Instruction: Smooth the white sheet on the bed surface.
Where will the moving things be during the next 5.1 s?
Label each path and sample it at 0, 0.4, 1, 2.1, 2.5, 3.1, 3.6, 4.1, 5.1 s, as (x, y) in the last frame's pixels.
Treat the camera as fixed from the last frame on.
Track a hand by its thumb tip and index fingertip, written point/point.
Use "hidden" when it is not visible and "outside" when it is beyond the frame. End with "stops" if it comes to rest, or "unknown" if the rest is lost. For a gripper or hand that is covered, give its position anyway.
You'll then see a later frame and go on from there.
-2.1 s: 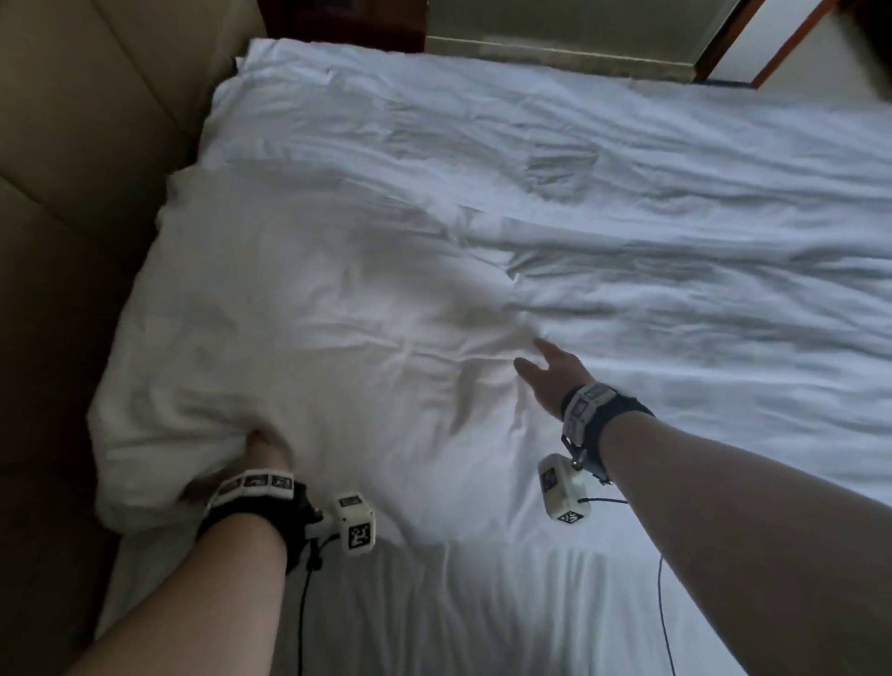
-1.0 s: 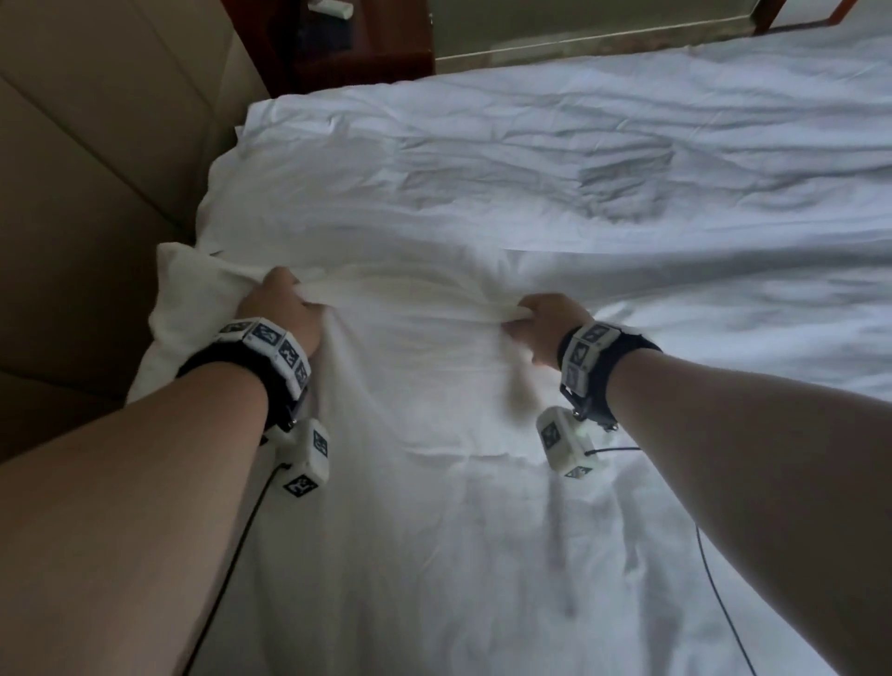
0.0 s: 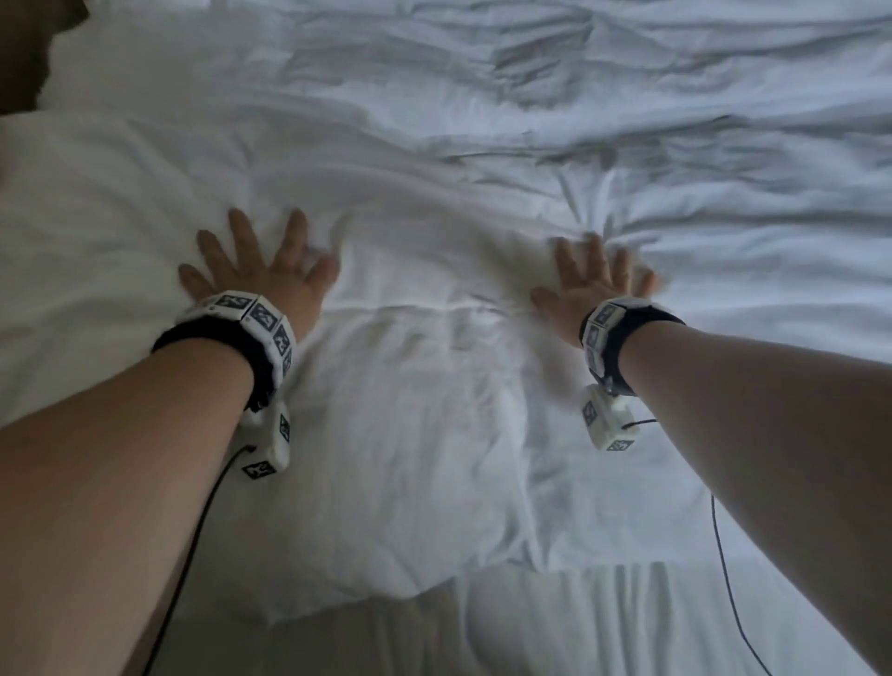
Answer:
white duvet: (669, 223) (752, 287) (875, 282) outside outside outside outside outside outside
left hand: (336, 261)/(298, 216) (505, 449)/(484, 390) (648, 434)/(615, 376) outside outside outside outside outside outside
right hand: (534, 294)/(557, 244) (574, 411)/(589, 358) (682, 442)/(689, 387) outside outside outside outside outside outside

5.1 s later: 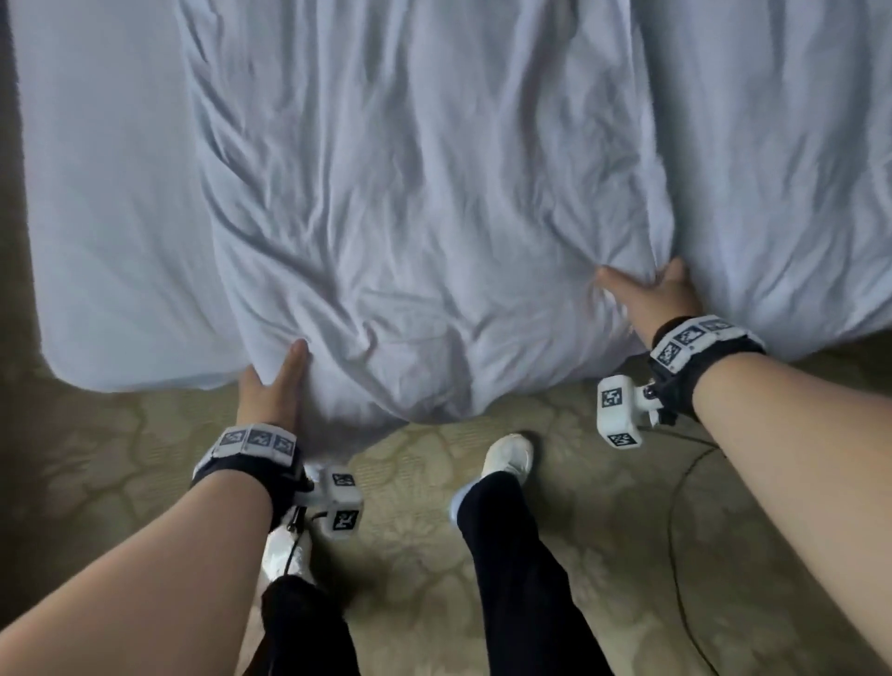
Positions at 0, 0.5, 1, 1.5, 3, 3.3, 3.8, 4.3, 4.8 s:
white duvet: (516, 139) (506, 195) (529, 280) (555, 298) hidden hidden hidden outside outside
left hand: (308, 342)/(283, 356) (377, 437)/(374, 426) (381, 484)/(383, 457) (325, 491)/(333, 528) outside unknown
right hand: (597, 270)/(648, 272) (561, 356)/(587, 368) (607, 371)/(635, 371) (678, 352)/(695, 367) outside/(675, 566) outside outside outside outside

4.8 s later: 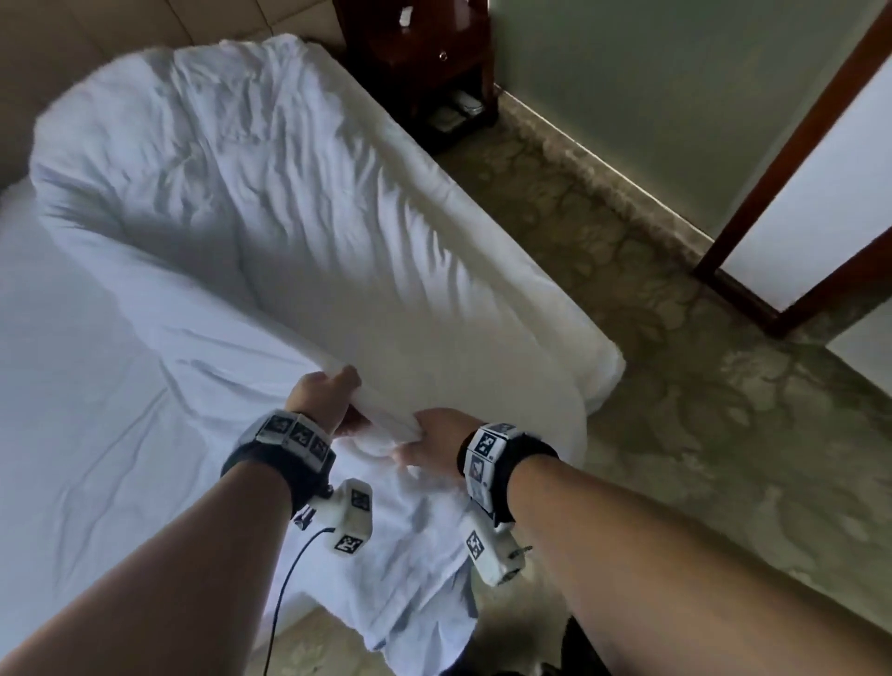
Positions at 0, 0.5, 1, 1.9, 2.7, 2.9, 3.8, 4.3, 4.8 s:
white duvet: (279, 244) (421, 295) (401, 346) (419, 379) (449, 420) (462, 431) (458, 426) (467, 446) (429, 391)
left hand: (360, 377)/(355, 394) (557, 376)/(559, 408) (371, 470)/(328, 496) (429, 521)/(437, 535) (464, 641)/(453, 638) outside (437, 586)/(466, 577) (453, 650)/(470, 662) (387, 571)/(388, 597)
right hand: (398, 456)/(409, 454) (625, 451)/(634, 451) (528, 365)/(563, 350) (524, 392)/(558, 387) (579, 464)/(586, 460) (595, 440)/(615, 430) (563, 461)/(572, 492) (602, 513)/(611, 538) (596, 431)/(624, 424)

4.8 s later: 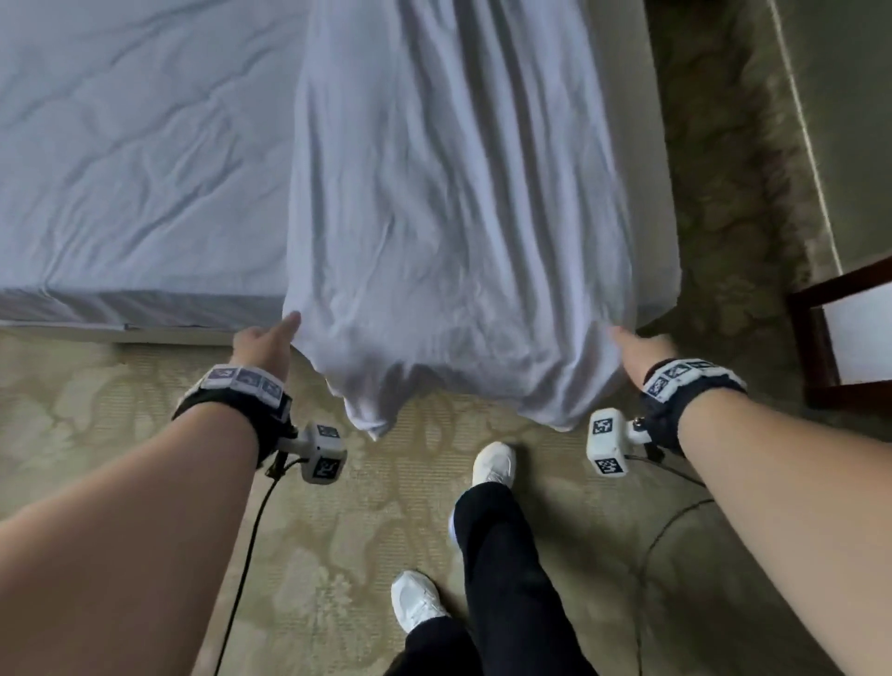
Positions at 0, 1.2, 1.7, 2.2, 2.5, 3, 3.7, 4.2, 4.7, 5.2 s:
white duvet: (460, 167) (444, 178) (457, 198) outside stops
left hand: (301, 310)/(290, 342) (333, 301)/(361, 342) (343, 384)/(336, 384) (311, 367)/(287, 394) (261, 102)/(242, 153) unknown
right hand: (608, 327)/(639, 345) (565, 289)/(563, 323) (588, 382)/(604, 382) (608, 398)/(628, 406) (638, 143)/(659, 180) outside unknown

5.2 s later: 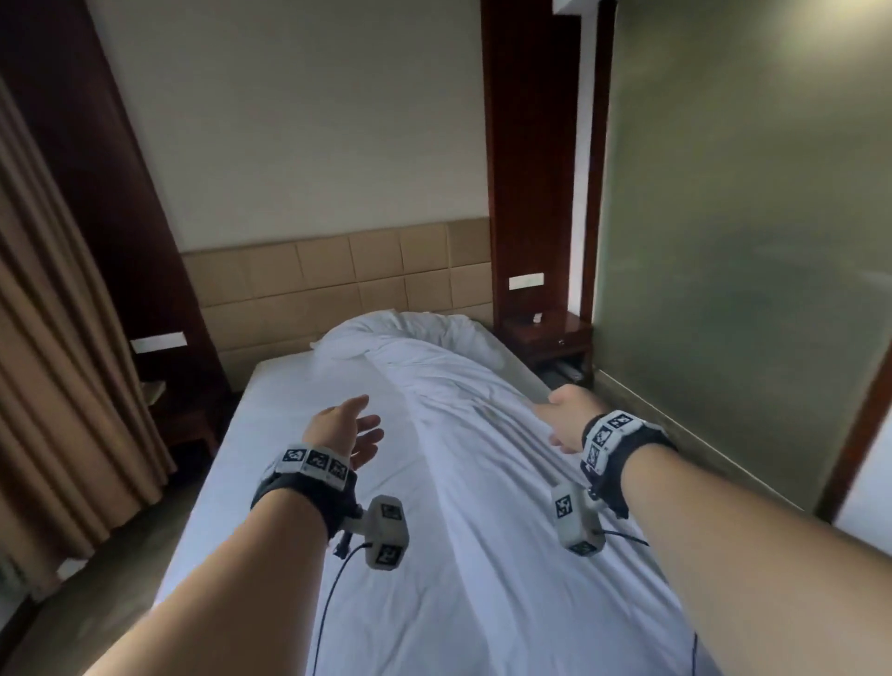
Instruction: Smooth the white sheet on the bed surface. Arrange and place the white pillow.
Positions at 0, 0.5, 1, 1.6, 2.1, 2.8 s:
left hand: (368, 399)/(367, 410) (578, 348)/(574, 360) (690, 316)/(696, 330) (704, 301)/(701, 312) (640, 274)/(636, 285) (536, 259)/(536, 265)
right hand: (530, 405)/(547, 415) (710, 355)/(706, 352) (798, 326)/(797, 332) (779, 291)/(775, 300) (699, 263)/(698, 273) (568, 248)/(569, 255)

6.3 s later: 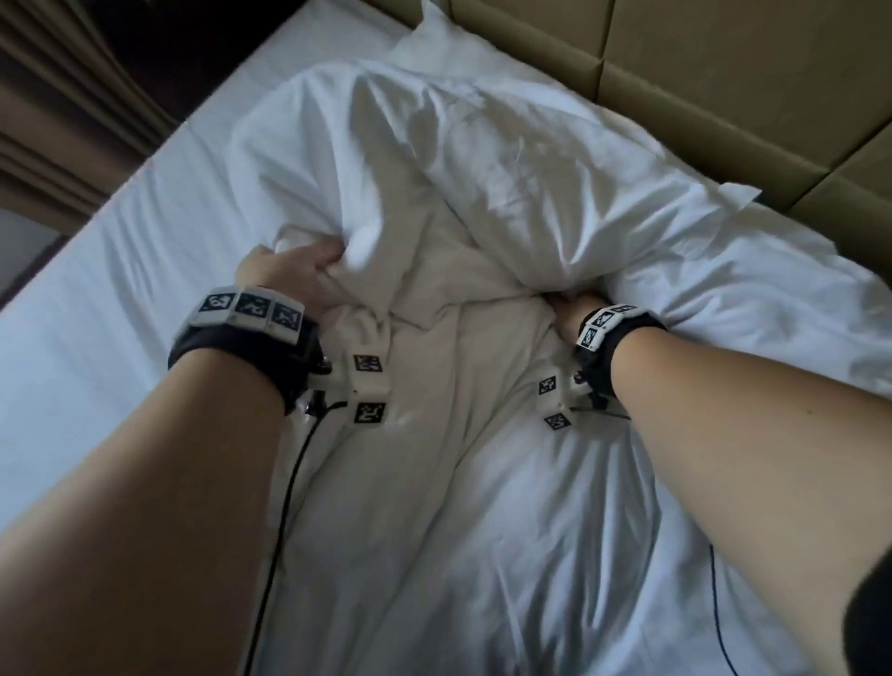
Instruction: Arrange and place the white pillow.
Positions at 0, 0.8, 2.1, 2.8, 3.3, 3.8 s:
white duvet: (446, 404) (412, 664) outside (738, 584) (683, 521) (743, 517)
left hand: (347, 243)/(314, 264) outside outside outside/(824, 260) (812, 218)/(726, 171) (731, 227)/(678, 238)
right hand: (553, 304)/(560, 288) outside unknown

